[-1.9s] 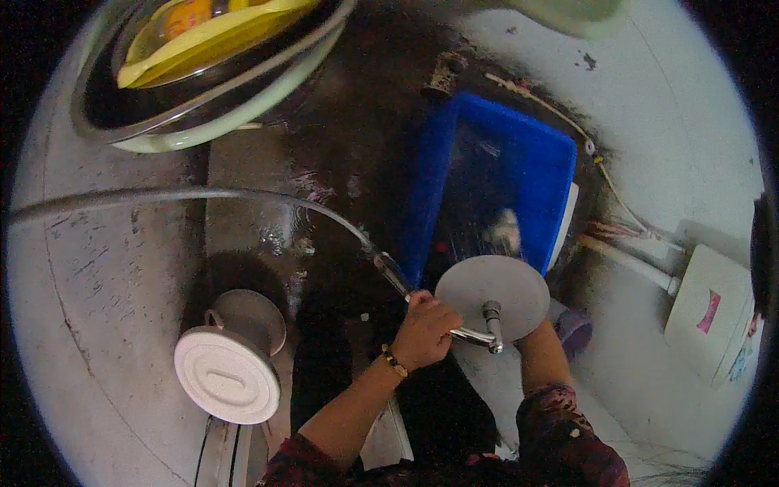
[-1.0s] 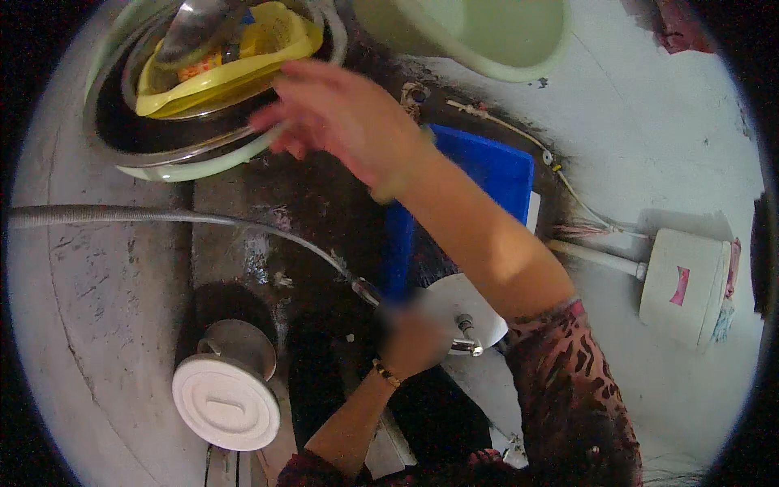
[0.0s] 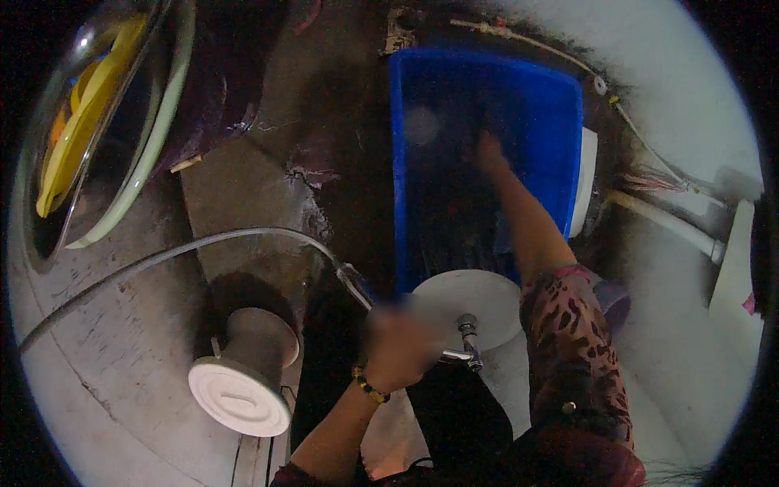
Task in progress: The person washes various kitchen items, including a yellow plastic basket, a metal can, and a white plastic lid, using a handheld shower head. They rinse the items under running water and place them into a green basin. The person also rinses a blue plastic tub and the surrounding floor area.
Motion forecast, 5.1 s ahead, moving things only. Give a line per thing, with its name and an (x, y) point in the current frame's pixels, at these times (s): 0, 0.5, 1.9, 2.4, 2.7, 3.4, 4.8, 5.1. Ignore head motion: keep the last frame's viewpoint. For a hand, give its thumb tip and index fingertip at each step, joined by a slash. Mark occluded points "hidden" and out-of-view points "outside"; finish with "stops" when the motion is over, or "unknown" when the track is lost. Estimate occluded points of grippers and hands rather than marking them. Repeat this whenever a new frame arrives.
round shower head with chrome handle: (466, 314) (470, 298) (479, 288) (483, 292) (477, 306) (464, 310) (458, 320) (449, 321)
clear plastic container: (502, 231) (469, 180) (481, 208) (487, 209) (482, 214) (534, 215) hidden hidden
left hand: (421, 352)/(432, 341) (415, 349)/(424, 341) (432, 342)/(439, 335) (433, 343)/(439, 337) (429, 347)/(436, 340) (427, 345)/(434, 339) (411, 353)/(425, 348) (398, 357)/(414, 354)
right hand: (462, 155)/(479, 125) (469, 207)/(462, 191) (496, 255)/(494, 230) (496, 255)/(497, 228) (484, 259)/(489, 231) (549, 240)/(555, 202) (504, 166)/(510, 145) (463, 137)/(480, 125)

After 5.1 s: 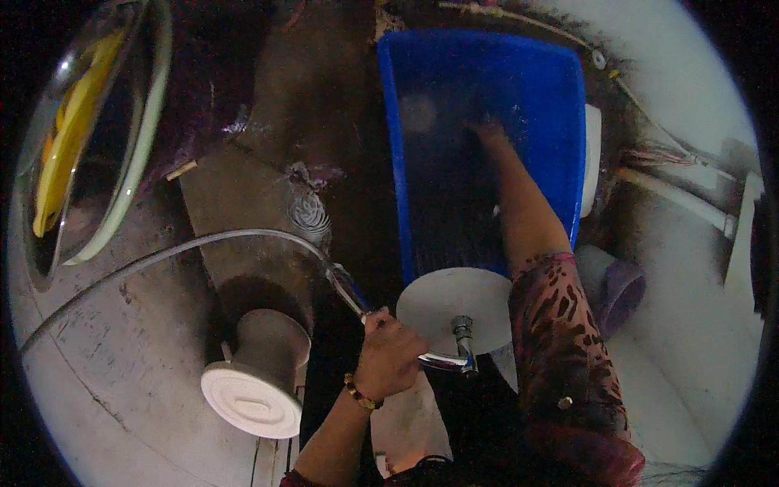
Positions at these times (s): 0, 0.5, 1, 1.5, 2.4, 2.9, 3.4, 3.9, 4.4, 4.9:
round shower head with chrome handle: (458, 313) (454, 304) (488, 284) (492, 285) (476, 312) (457, 316) (471, 323) (468, 317) (457, 306) (459, 308)
round white plastic lid: (417, 113) (443, 156) (469, 205) (486, 213) (364, 200) (184, 197) (39, 173) (39, 173) hidden hidden
blue printed plastic bag: (502, 149) (504, 176) (506, 201) (525, 211) (458, 173) (261, 100) (42, 183) stops
left hand: (407, 353)/(422, 348) (410, 344)/(425, 338) (436, 337)/(444, 331) (443, 333)/(451, 326) (437, 351)/(445, 345) (428, 350)/(433, 343) (428, 356)/(435, 351) (413, 350)/(425, 346) stops
right hand: (463, 123)/(479, 109) (422, 125)/(428, 112) (481, 215)/(482, 198) (498, 257)/(500, 218) (527, 224)/(520, 188) (204, 178)/(225, 150) unknown

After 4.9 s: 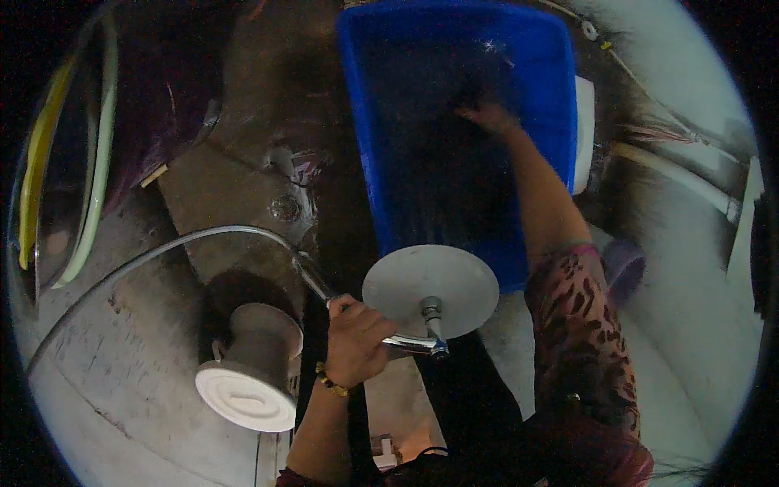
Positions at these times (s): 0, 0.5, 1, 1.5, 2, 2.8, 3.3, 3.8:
round shower head with chrome handle: (431, 292) (433, 279) (425, 279) (422, 268) (426, 274) (425, 271) (460, 309) (438, 287)
small white plastic spoon: (497, 51) (497, 51) (497, 51) (497, 51) (501, 92) (502, 159) (622, 220) hidden
black cloth: hidden hidden (458, 168) (457, 160) (472, 72) (474, 178) (546, 189) (456, 188)
left hand: (377, 338)/(390, 332) (381, 326)/(386, 321) (380, 328)/(386, 315) (375, 319)/(382, 309) (382, 321)/(391, 309) (389, 316)/(399, 306) (413, 349)/(424, 343) (397, 339)/(407, 327)
right hand: (458, 112)/(477, 96) (461, 202)/(472, 184) (464, 175)/(469, 156) (452, 167)/(463, 152) (430, 89)/(427, 60) (490, 170)/(487, 169) (607, 214)/(585, 184) (457, 202)/(461, 189)

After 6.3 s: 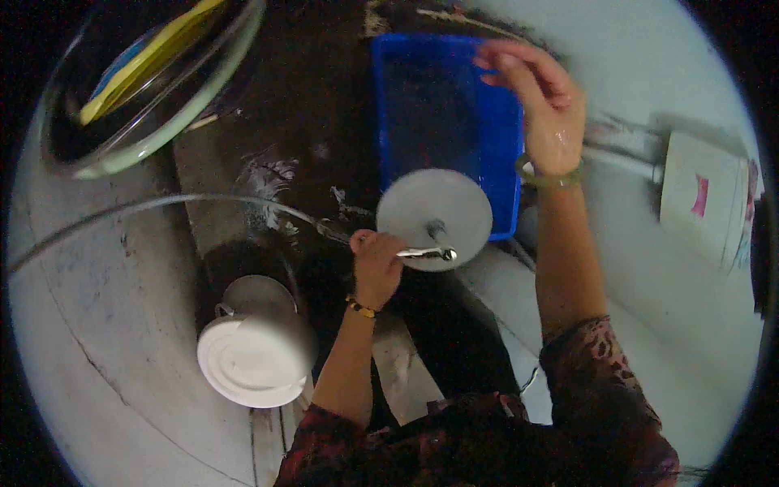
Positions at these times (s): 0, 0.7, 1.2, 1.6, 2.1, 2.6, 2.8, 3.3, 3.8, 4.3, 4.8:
round shower head with chrome handle: (435, 220) (376, 214) (360, 209) (401, 210) (436, 198) (433, 203) (447, 202) (393, 177) (351, 201) (376, 200) (402, 222)
blue plastic tub: (447, 128) (447, 128) (447, 128) (447, 128) (447, 128) (447, 128) (447, 128) (444, 140) (435, 145) (453, 154) (452, 164)
left hand: (399, 256)/(403, 246) (353, 255)/(334, 241) (336, 265)/(325, 254) (368, 247)/(359, 248) (395, 241)/(391, 232) (399, 244)/(394, 232) (404, 244)/(400, 229) (363, 240)/(353, 224) (334, 270)/(322, 260) (352, 274)/(340, 266) (362, 292)/(356, 281)
right hand: (502, 73)/(487, 62) (444, 151)/(431, 152) (401, 203)/(404, 194) (443, 160)/(442, 158) (588, 238)/(583, 231) (483, 236)/(492, 234) (459, 245)/(456, 239) (380, 259)/(393, 237) (414, 245)/(415, 232) (399, 261)/(397, 255) (389, 276)/(386, 271)

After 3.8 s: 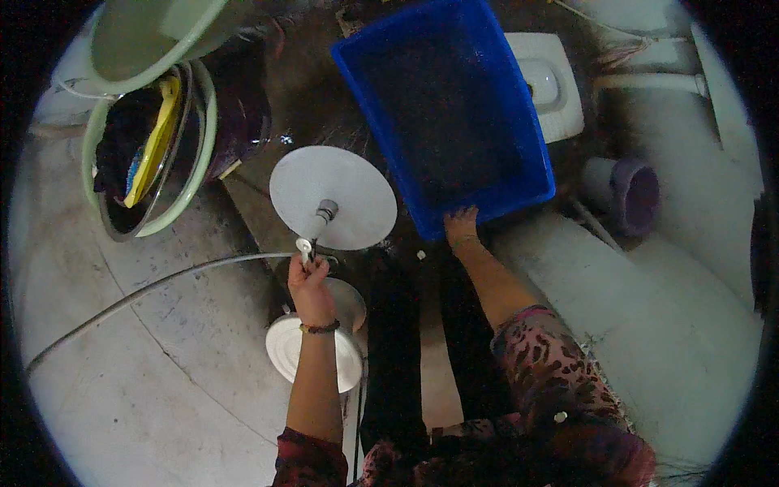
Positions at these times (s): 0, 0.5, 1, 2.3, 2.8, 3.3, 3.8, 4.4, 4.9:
round shower head with chrome handle: (333, 198) (347, 194) (368, 210) (370, 199) (354, 194) (363, 180) (395, 184) (419, 176) (452, 136)
blue plastic tub: (443, 119) (463, 124) (454, 135) (462, 149) (475, 150) (541, 175) (569, 247) (545, 158) (544, 139)
left hand: (327, 260)/(315, 252) (334, 263)/(320, 256) (334, 277)/(324, 268) (313, 287)/(302, 279) (307, 292)/(292, 280) (309, 298)/(292, 295) (337, 303)/(316, 294) (336, 336)/(310, 314) (349, 313)/(319, 291)
right hand: (455, 224)/(455, 211) (440, 243)/(439, 236) (420, 259)/(419, 254) (355, 229)/(354, 222) (391, 232)/(399, 225) (426, 177)/(450, 171) (502, 132)/(514, 153) (566, 76)/(565, 83) (582, 70)/(578, 58)

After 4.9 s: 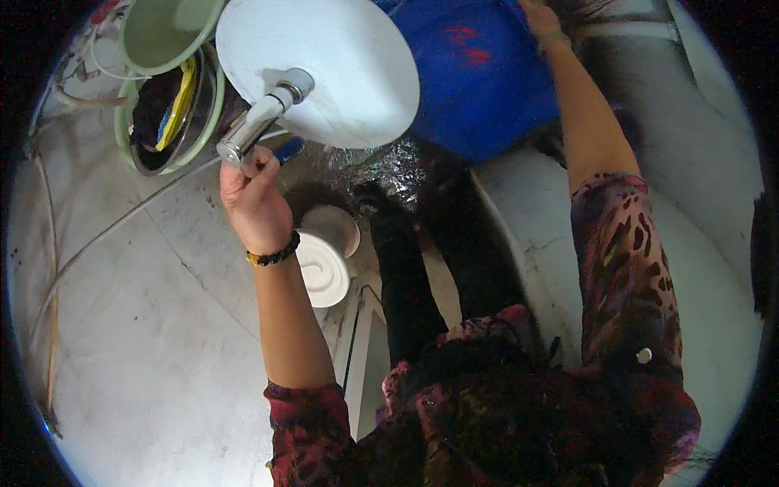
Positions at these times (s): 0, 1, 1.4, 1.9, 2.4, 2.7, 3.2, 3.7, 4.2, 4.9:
round shower head with chrome handle: (318, 71) (341, 19) (312, 46) (227, 101) (289, 33) (234, 3) (246, 104) (329, 90) (192, 16) hidden
blue plastic tub: (469, 67) (459, 24) (411, 9) outside outside outside outside (363, 27) (339, 63) hidden
left hand: (274, 165)/(259, 152) (293, 82)/(273, 89) (271, 110)/(257, 115) (211, 168)/(201, 177) (232, 106)/(221, 116) (188, 96)/(179, 102) (217, 179)/(212, 184) (293, 145)/(279, 155) (150, 81)/(145, 92) unknown
right hand: (520, 9)/outside outside/(480, 1) (450, 1)/(451, 24) (437, 7)/(454, 12) (387, 53)/(377, 34) (377, 63)/(368, 42) (385, 54)/(385, 28) (428, 90)/(432, 101) (381, 129)/(406, 117) outside

